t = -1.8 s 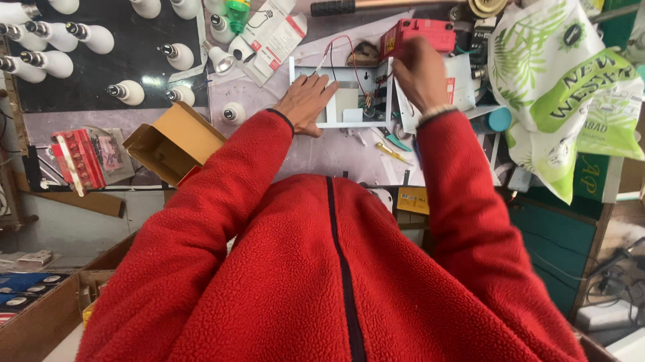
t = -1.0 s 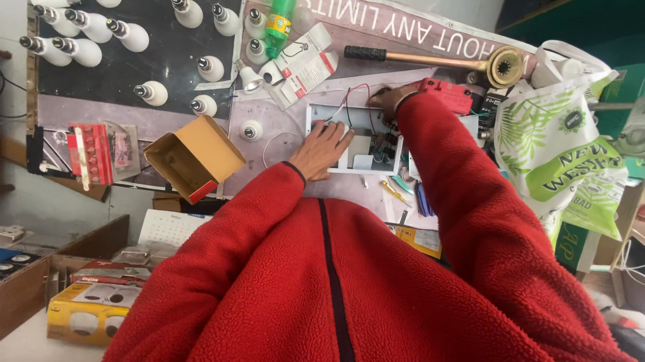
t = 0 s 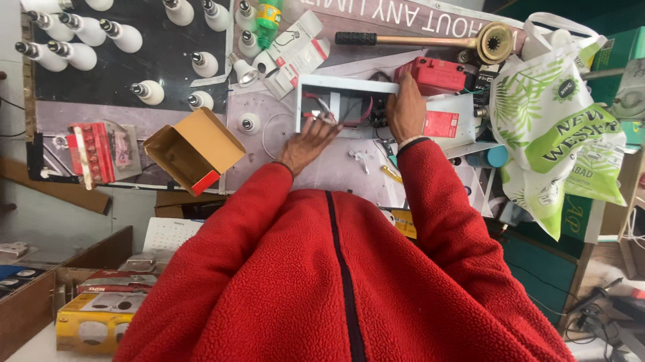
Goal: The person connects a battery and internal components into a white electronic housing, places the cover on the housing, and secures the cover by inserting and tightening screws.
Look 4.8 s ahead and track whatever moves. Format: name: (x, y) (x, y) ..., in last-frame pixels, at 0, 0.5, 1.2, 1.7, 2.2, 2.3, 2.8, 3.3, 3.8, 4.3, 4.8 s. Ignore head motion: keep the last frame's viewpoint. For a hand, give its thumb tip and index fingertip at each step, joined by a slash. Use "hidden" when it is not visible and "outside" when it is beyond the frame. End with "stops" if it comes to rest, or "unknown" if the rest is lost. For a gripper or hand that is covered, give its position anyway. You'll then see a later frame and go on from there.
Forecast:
white metal electronic housing: (348, 105) (347, 106) (354, 108) (351, 107) (350, 107) (350, 106) (351, 102) (356, 106) (361, 108) (360, 109) (352, 102)
white cover with black handle: (447, 123) (447, 123) (447, 123) (447, 123) (447, 123) (447, 123) (447, 123) (447, 123) (445, 123) (467, 154) (468, 154)
left hand: (329, 135)/(342, 124) (315, 146)/(328, 133) (347, 113)/(345, 76) (326, 136)/(342, 74) (350, 119)/(354, 105) (345, 116)/(347, 103) (325, 111)/(320, 92) (329, 114)/(318, 104) (336, 122)/(335, 94) (330, 114)/(331, 86) (347, 131)/(351, 109)
right hand: (393, 96)/(398, 84) (391, 103)/(404, 86) (331, 128)/(339, 130) (330, 134)/(337, 137) (339, 140)/(345, 138) (348, 131)/(356, 126) (323, 115)/(321, 101) (384, 139)/(388, 124) (440, 155)/(441, 150) (466, 126)/(462, 137) (467, 106)/(461, 124)

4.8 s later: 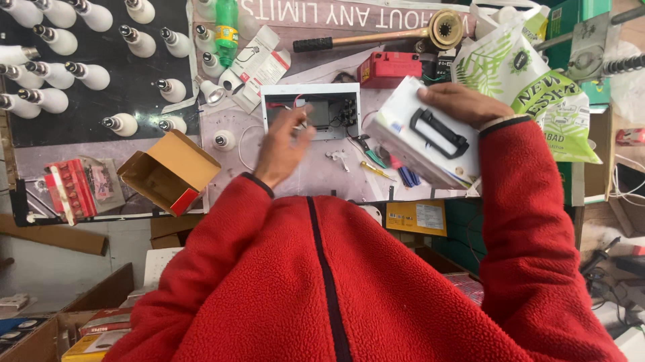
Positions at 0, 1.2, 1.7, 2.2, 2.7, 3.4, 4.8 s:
white cover with black handle: (428, 134) (311, 112) (312, 114) (315, 114) (316, 111) (318, 110) (314, 113)
left hand: (310, 130)/(311, 109) (272, 128)/(274, 146) (277, 134)/(264, 134) (288, 143)/(267, 127) (285, 144)/(268, 108) (283, 142)/(265, 113) (273, 154)/(272, 150)
right hand: (419, 89)/(418, 106) (339, 145)/(352, 101) (340, 145)/(358, 107) (341, 140)/(360, 108) (342, 139)/(366, 111) (342, 141)/(363, 115) (342, 173)/(346, 162)

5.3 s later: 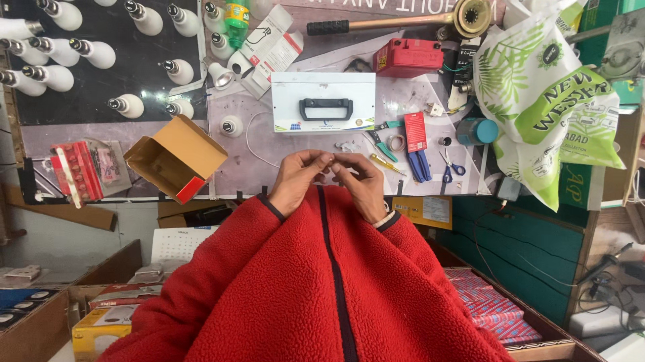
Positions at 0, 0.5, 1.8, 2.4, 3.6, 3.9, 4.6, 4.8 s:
yellow screwdriver: (385, 164) (385, 164) (385, 164) (385, 164) (385, 164) (379, 161) (410, 96) (388, 100)
left hand: (330, 155)/(332, 156) (355, 139)/(354, 135) (367, 136)/(372, 71) (368, 137)/(373, 73) (367, 137)/(372, 73) (372, 141)/(373, 71) (390, 117)/(361, 69) (388, 111)/(359, 71)
right hand: (334, 167)/(337, 154) (361, 141)/(364, 136) (373, 112)/(376, 106) (374, 114)/(375, 108) (373, 111)/(377, 109) (382, 152)/(389, 142) (407, 102)/(431, 82) (395, 107)/(401, 86)

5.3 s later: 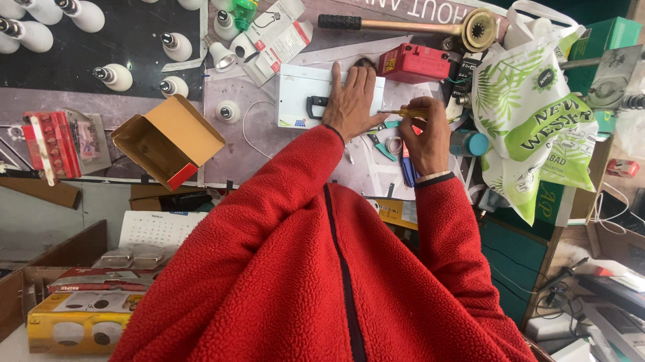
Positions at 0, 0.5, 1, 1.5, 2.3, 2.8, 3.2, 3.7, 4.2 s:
yellow screwdriver: (407, 113) (403, 112) (408, 109) (404, 110) (397, 112) (389, 140) (383, 156) (378, 173) (389, 155)
left hand: (392, 114)/(370, 70) (392, 112)/(372, 72) (394, 111)/(372, 71) (395, 113)/(371, 71) (393, 114)/(370, 71) (387, 116)/(371, 71) (389, 114)/(372, 61) (284, 137)/(252, 88) (305, 113)/(274, 83)
right hand: (406, 119)/(413, 106) (390, 108)/(410, 108) (391, 103)/(420, 109) (388, 99)/(419, 106) (389, 105)/(413, 118) (393, 110)/(402, 121) (409, 111)/(421, 127) (368, 180)/(375, 173) (370, 157)/(373, 150)

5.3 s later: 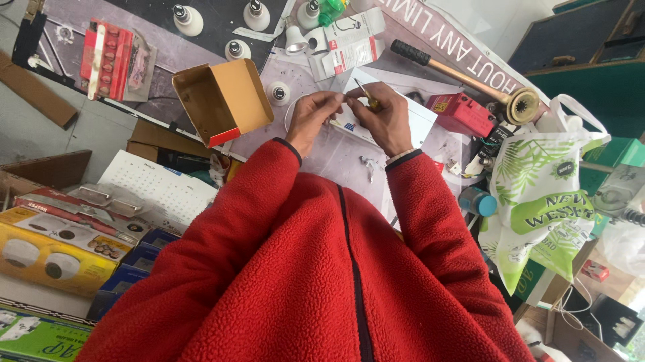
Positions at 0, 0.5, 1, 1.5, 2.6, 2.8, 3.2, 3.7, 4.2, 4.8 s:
white cover with black handle: (398, 116) (396, 112) (394, 115) (393, 115) (383, 116) (378, 115) (378, 115) (379, 123) stops
yellow screwdriver: (369, 97) (350, 103) (351, 102) (348, 101) (368, 101) (364, 104) (364, 103) (352, 100) (361, 92) (346, 100)
left hand: (341, 96)/(344, 96) (351, 118)/(338, 91) (353, 120)/(341, 90) (353, 118)/(341, 88) (367, 98)/(334, 73) (365, 93)/(336, 77) (364, 93)/(338, 79) (359, 91)/(340, 78) (355, 93)/(341, 79) (353, 98)/(345, 82)
right hand: (348, 101)/(350, 93) (347, 105)/(344, 98) (343, 104)/(343, 97) (342, 104)/(347, 98) (371, 106)/(371, 98) (368, 109)/(367, 102) (368, 106)/(370, 99) (356, 96)/(368, 97) (347, 96)/(362, 85) (339, 94)/(373, 92)

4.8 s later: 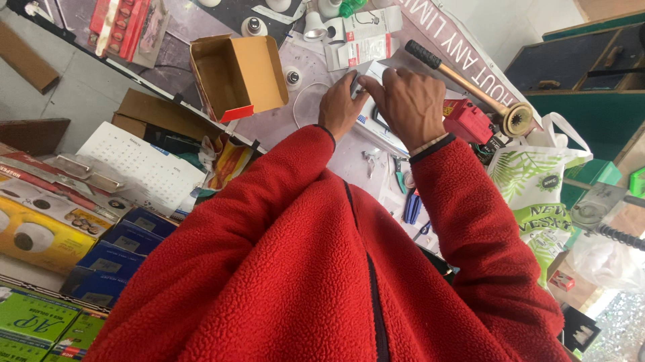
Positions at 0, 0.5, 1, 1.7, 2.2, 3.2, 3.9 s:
white metal electronic housing: (365, 80) (365, 76) (366, 75) (364, 77) (393, 108) (400, 114) (373, 125)
white cover with black handle: (387, 119) (385, 117) (386, 118) (386, 119) (393, 113) (401, 112) (373, 125)
yellow screwdriver: (365, 88) (374, 86) (372, 84) (363, 90) (454, 155) (453, 126) (425, 143)
left hand: (366, 90)/(358, 74) (368, 86)/(358, 72) (370, 85)/(360, 75) (369, 81)/(358, 75) (353, 135)/(357, 60) (392, 113)/(374, 54) (353, 95)/(333, 92)
right hand: (360, 81)/(392, 84) (370, 82)/(389, 76) (367, 84)/(386, 72) (373, 78)/(391, 100) (438, 160)/(445, 154) (426, 133)/(439, 118) (398, 142)/(405, 143)

